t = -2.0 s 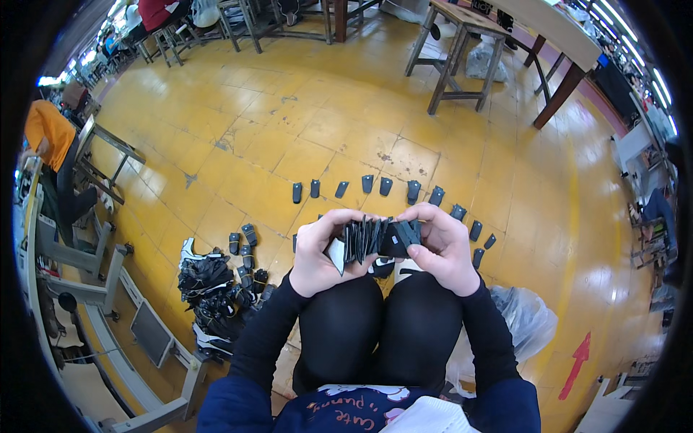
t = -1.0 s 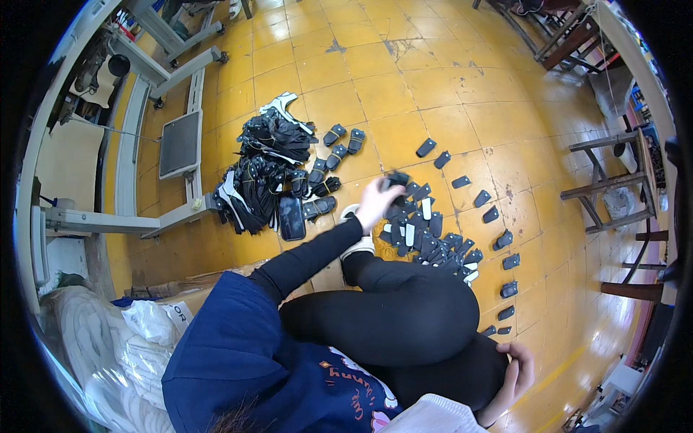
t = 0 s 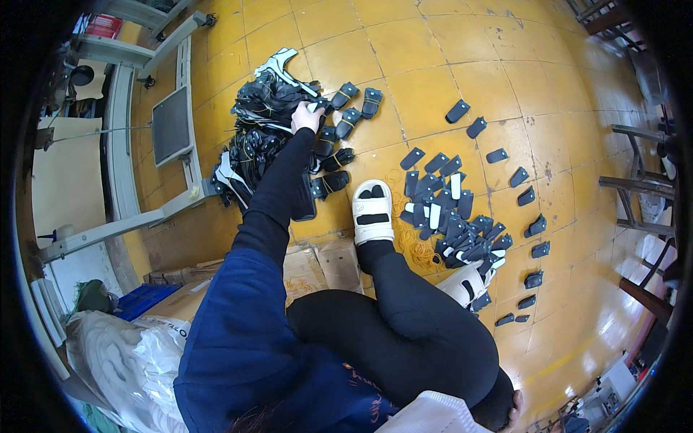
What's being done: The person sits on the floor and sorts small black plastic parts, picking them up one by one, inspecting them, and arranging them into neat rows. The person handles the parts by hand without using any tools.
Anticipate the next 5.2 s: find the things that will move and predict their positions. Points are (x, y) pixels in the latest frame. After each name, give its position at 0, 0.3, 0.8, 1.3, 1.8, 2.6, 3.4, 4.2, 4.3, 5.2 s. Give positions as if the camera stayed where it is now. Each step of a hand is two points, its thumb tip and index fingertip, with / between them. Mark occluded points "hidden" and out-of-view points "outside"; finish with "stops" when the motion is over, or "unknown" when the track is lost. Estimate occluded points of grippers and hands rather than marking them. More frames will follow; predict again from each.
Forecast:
banded bundle of black parts: (348, 122) (348, 122) (348, 124) (355, 123) (423, 167) (349, 117) (347, 124) stops
banded bundle of black parts: (300, 156) (300, 156) (300, 156) (300, 156) (300, 156) hidden (309, 155) (357, 160) (361, 171) (351, 156)
left hand: (322, 108)/(310, 106) (339, 117)/(332, 115) (345, 135)/(340, 123) (356, 136)/(348, 124) (411, 184)/(413, 155) (354, 125)/(339, 115) (326, 156)/(332, 142) (360, 163)/(355, 150) (363, 167)/(366, 154) (359, 154)/(348, 147)
right hand: (519, 416)/(532, 395) (516, 419)/(530, 397) (507, 423)/(522, 401) (504, 427)/(521, 405) (501, 424)/(507, 398) (503, 427)/(515, 400) (508, 424)/(519, 400) (503, 426)/(513, 400) stops

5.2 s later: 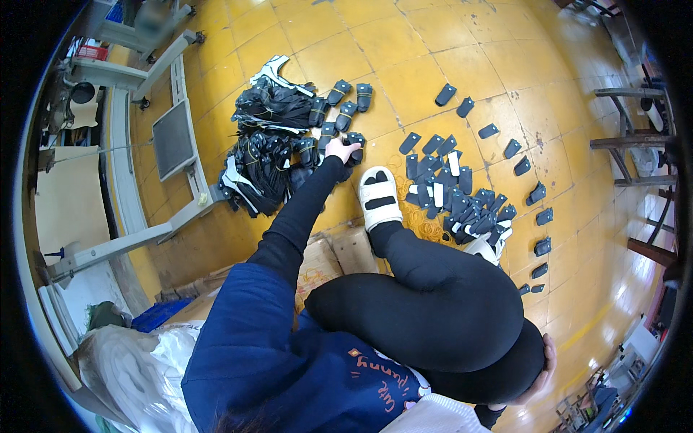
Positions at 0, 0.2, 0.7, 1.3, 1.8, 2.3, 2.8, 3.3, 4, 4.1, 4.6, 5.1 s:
banded bundle of black parts: (345, 116) (345, 116) (355, 108) (615, 394) hidden (612, 369) (610, 353) (630, 348) (615, 349) (613, 352) (620, 351) (612, 317)
flat black part with white back: hidden hidden hidden (529, 306) (532, 301) (558, 281) (559, 299) (563, 288) (552, 302) (550, 309) (558, 310) (564, 298)
left hand: (360, 147)/(347, 142) (361, 136)/(349, 123) (358, 119)/(346, 109) (535, 315)/(582, 302) (536, 315)/(574, 297) (563, 279)/(593, 249) (550, 298)/(593, 262) (567, 292)/(582, 252) (533, 309)/(569, 267) (534, 313)/(568, 274) (537, 301)/(568, 259) (576, 295)/(579, 271)
right hand: (538, 381)/(544, 352) (544, 380)/(547, 352) (541, 380)/(544, 349) (553, 333)/(590, 313) (571, 332)/(587, 308) (592, 308)/(604, 287) (590, 305)/(599, 284) (590, 315)/(610, 305) (568, 316)/(584, 316) (571, 316)/(588, 316) (552, 324)/(564, 332) (565, 310)/(576, 305)

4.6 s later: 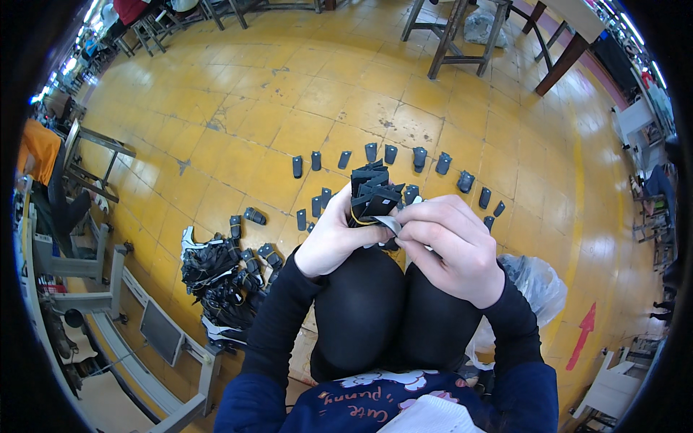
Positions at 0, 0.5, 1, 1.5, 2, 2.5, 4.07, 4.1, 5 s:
banded bundle of black parts: (372, 195) (394, 183) (409, 188) (377, 182) (377, 174) (394, 188) (263, 233) (268, 229) (254, 235)
banded bundle of black parts: (250, 262) (250, 262) (250, 262) (250, 262) (250, 262) (250, 262) hidden hidden (265, 223)
flat black part with white back: (388, 225) (408, 210) (452, 198) (437, 192) (420, 211) (460, 207) (438, 232) (440, 231) (407, 234)
left hand: (389, 235)/(389, 186) (401, 200)/(412, 180) (424, 196)/(434, 190) (405, 207)/(408, 172) (404, 199)/(390, 141) (413, 217)/(410, 158) (276, 234)/(264, 231) (276, 236)/(264, 232) (271, 226)/(262, 218)
right hand: (409, 235)/(411, 231) (425, 214)/(422, 201) (476, 192)/(472, 193) (451, 194)/(442, 183) (440, 208)/(435, 204) (455, 190)/(448, 181) (452, 250)/(458, 229) (451, 249)/(458, 228) (415, 236)/(401, 224)

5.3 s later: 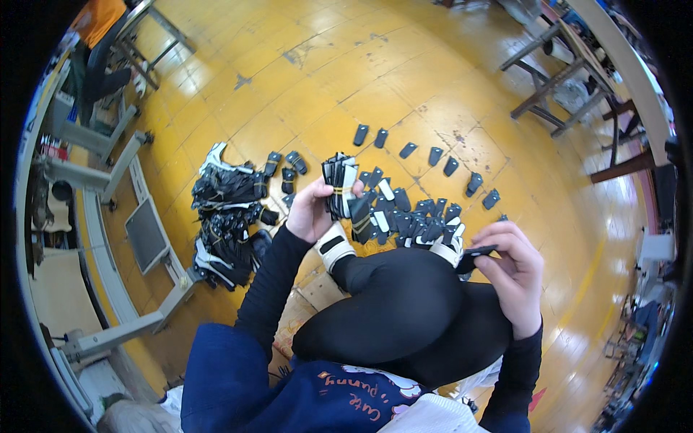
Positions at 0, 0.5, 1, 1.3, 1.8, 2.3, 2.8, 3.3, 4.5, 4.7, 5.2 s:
banded bundle of black parts: (340, 185) (624, 259) (636, 285) (637, 287) (603, 318) (613, 288) (310, 194) (276, 186) hidden hidden hidden
flat black part with white back: (474, 258) (512, 244) (520, 237) (516, 224) (498, 236) hidden hidden hidden hidden hidden hidden
left hand: (328, 187)/(353, 171) (510, 225)/(512, 171) (510, 221)/(517, 212) (506, 224)/(512, 197) (488, 213)/(498, 195) (492, 219)/(499, 190) (319, 178)/(323, 180) (282, 190)/(275, 187) (359, 211)/(363, 206) (378, 219)/(382, 215) (359, 250)/(348, 261)
right hand: (477, 261)/(477, 248) (520, 247)/(525, 234) (533, 239)/(532, 228) (526, 226)/(529, 216) (508, 238)/(510, 241) (500, 263)/(511, 249) (542, 265)/(538, 262) (534, 256)/(531, 254) unknown

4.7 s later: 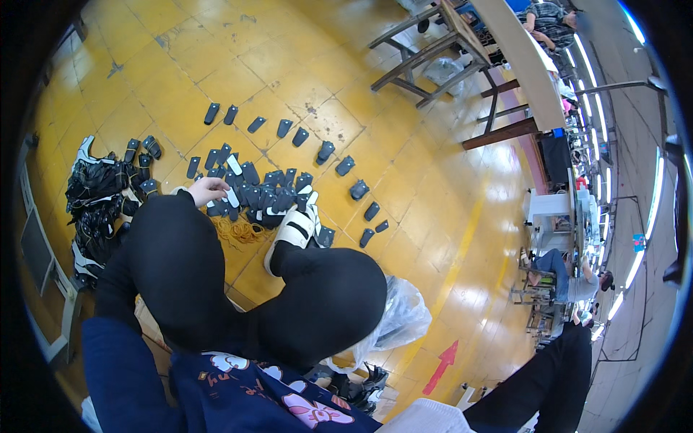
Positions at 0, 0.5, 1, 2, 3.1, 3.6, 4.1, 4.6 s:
flat black part: hidden hidden (302, 187) (307, 173) (325, 154) (325, 154) hidden hidden
flat black part: hidden hidden (289, 182) (289, 182) (289, 182) (289, 178) (315, 157) (322, 146)
left hand: (223, 195)/(227, 191) (211, 231)/(202, 244) (203, 218)/(198, 227) unknown
right hand: (583, 404)/(593, 397) (362, 124)/(352, 126) (301, 187)/(305, 180) (310, 172)/(314, 166) (303, 192)/(309, 183) (291, 182)/(297, 175) (323, 159)/(324, 156) (299, 170)/(299, 166)

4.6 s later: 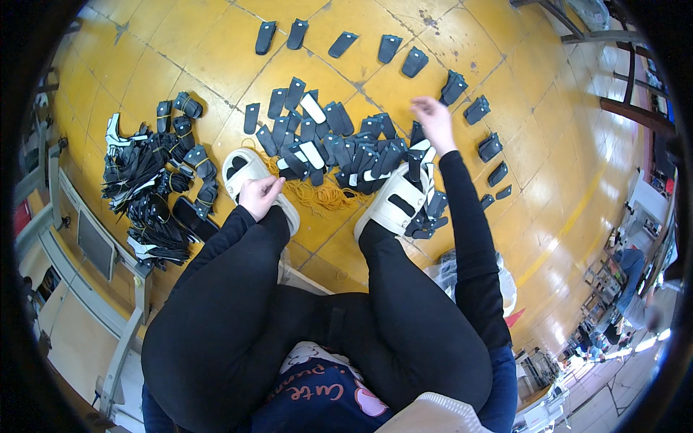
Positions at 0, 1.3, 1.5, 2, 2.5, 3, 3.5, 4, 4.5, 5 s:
flat black part: (383, 126) (378, 125) (378, 123) (379, 130) (369, 136) (346, 145) (338, 149) (382, 123) (358, 149) (364, 137)
small stack of black parts: (339, 119) (339, 119) (339, 119) (339, 116) (336, 122) (340, 128) (333, 138) (332, 145) (331, 151) (330, 152)
left hand: (282, 181)/(275, 191) (281, 181)/(276, 190) (298, 164)/(294, 170) (340, 123)/(338, 103) (340, 129)/(334, 122) (335, 128)/(349, 122) (330, 126)/(347, 128) (329, 135)/(348, 121) (333, 154)/(349, 130) (334, 164)/(349, 132)
right hand: (414, 108)/(414, 101) (378, 130)/(381, 120) (376, 126)/(382, 117) (379, 134)/(382, 126) (375, 136)/(376, 126) (356, 142)/(360, 124) (353, 150)/(356, 140) (400, 121)/(398, 111) (358, 154)/(357, 138) (376, 142)/(372, 134)

